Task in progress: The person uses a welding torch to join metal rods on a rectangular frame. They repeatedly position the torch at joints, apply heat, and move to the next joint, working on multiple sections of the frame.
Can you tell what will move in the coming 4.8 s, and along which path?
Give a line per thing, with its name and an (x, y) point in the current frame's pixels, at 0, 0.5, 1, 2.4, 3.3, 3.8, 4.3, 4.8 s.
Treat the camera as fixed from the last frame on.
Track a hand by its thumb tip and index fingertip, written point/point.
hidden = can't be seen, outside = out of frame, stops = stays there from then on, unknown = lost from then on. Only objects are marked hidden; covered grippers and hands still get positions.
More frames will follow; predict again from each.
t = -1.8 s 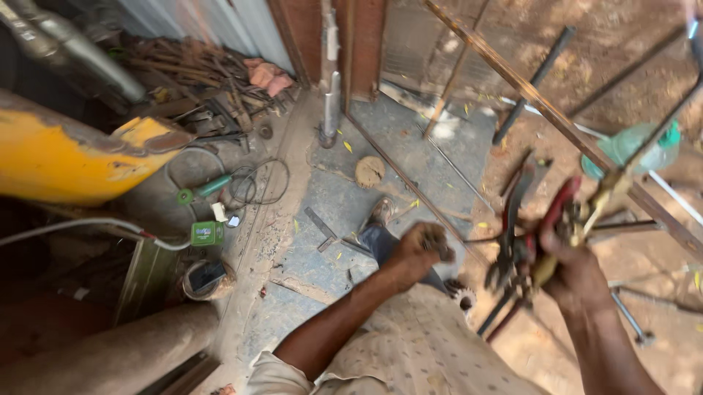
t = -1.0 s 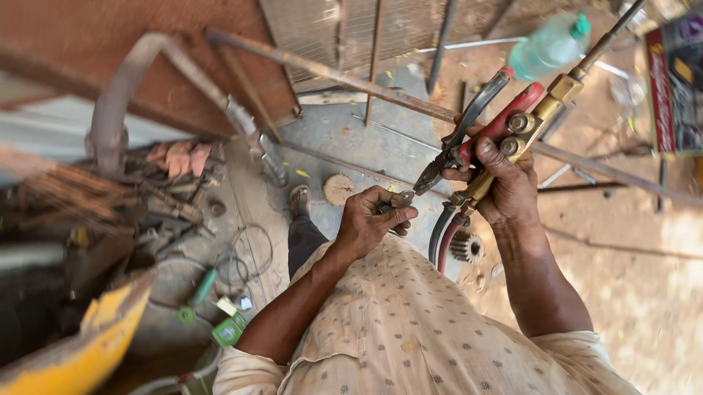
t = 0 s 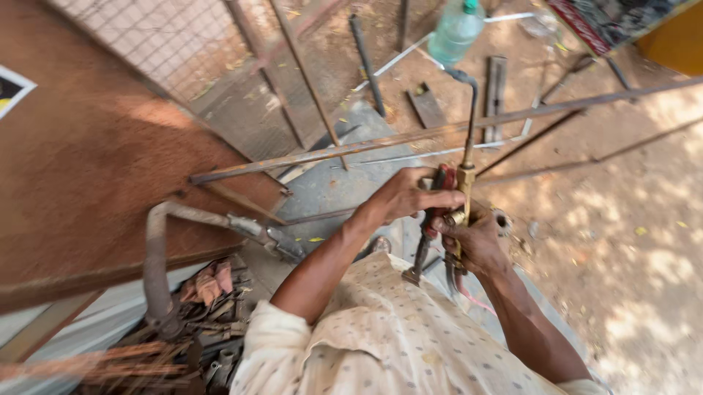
brass welding torch: (465, 184) (475, 185) (440, 213) (350, 261) (369, 267) (367, 259) (352, 256) (342, 240)
red-handled pliers: (435, 214) (415, 201) (234, 108) (200, 150) (196, 154) (228, 145) stops
small metal piece: (411, 276) (409, 259) (249, 172) (239, 170) (254, 167) (262, 166) (266, 168) (268, 170)
left hand: (452, 200)/(442, 195) (433, 188)/(422, 193) (253, 109)/(238, 90) (195, 139)/(198, 134) (203, 139)/(197, 131) (230, 133)/(229, 128) (234, 135)/(230, 131) (241, 137)/(232, 135)
right hand: (437, 222)/(442, 211) (448, 228)/(449, 206) (427, 217)/(409, 223) (343, 284)/(345, 281) (357, 278)/(357, 276) (354, 273)/(354, 273) (341, 272)/(342, 269) (333, 259)/(335, 262)

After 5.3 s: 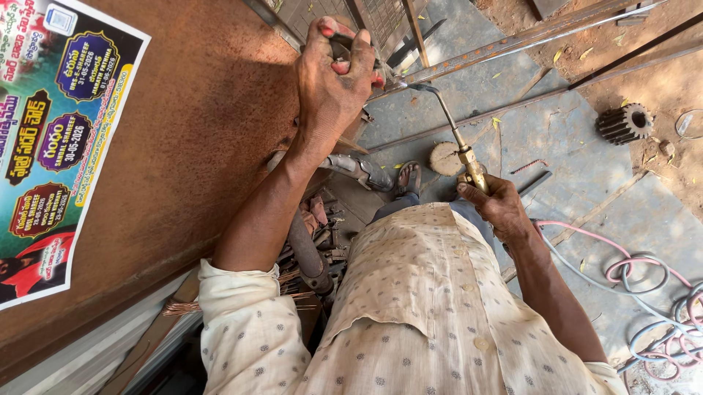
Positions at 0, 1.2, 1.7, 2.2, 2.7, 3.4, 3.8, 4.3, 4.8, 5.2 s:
right hand: (459, 189)/(460, 190) (465, 177)/(466, 181) (463, 184)/(464, 176) (469, 178)/(468, 178) stops

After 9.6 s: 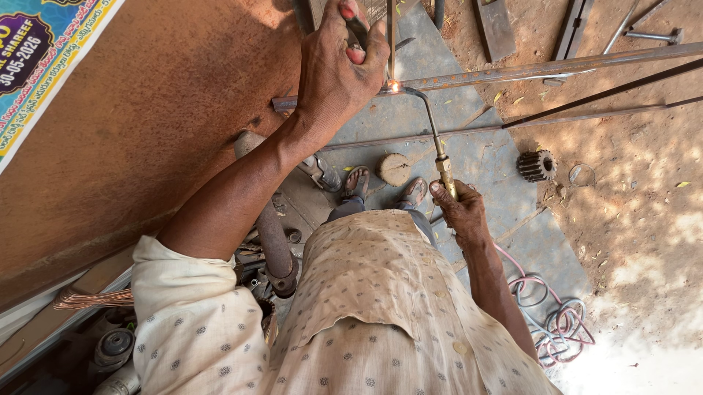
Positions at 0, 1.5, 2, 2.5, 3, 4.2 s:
brass welding torch: (443, 167) (457, 170) (432, 182) stops
red-handled pliers: (358, 33) (360, 33) (366, 31) (353, 34) (343, 39) (338, 38)
left hand: (381, 28)/(365, 22) (383, 24)/(364, 18) (399, 30)/(366, 10) (386, 35)/(348, 21) (377, 37)/(340, 16) (376, 40)/(335, 24)
right hand: (434, 188)/(434, 196) (441, 193)/(438, 193) (426, 197)/(437, 186) stops

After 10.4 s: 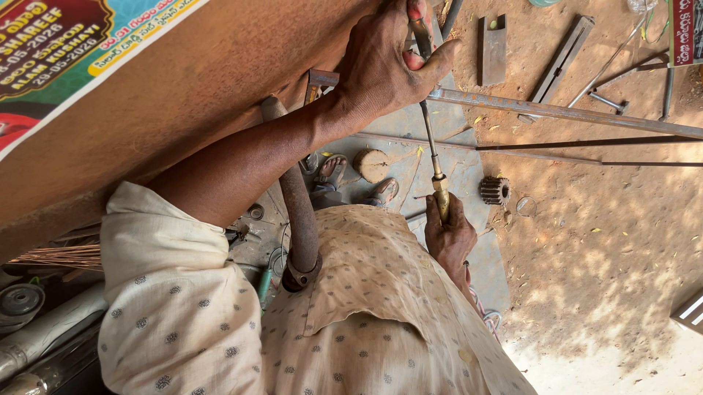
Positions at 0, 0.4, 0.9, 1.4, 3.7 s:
brass welding torch: (439, 184) (441, 187) (504, 295) (538, 336) outside
red-handled pliers: (420, 36) (418, 37) (467, 56) (539, 217) outside
left hand: (455, 50)/(421, 20) (450, 42)/(424, 29) (458, 42)/(458, 6) (563, 184)/(559, 180) outside
right hand: (432, 199)/(442, 194) (434, 203)/(445, 196) (482, 296)/(482, 292) (523, 340)/(516, 335) outside

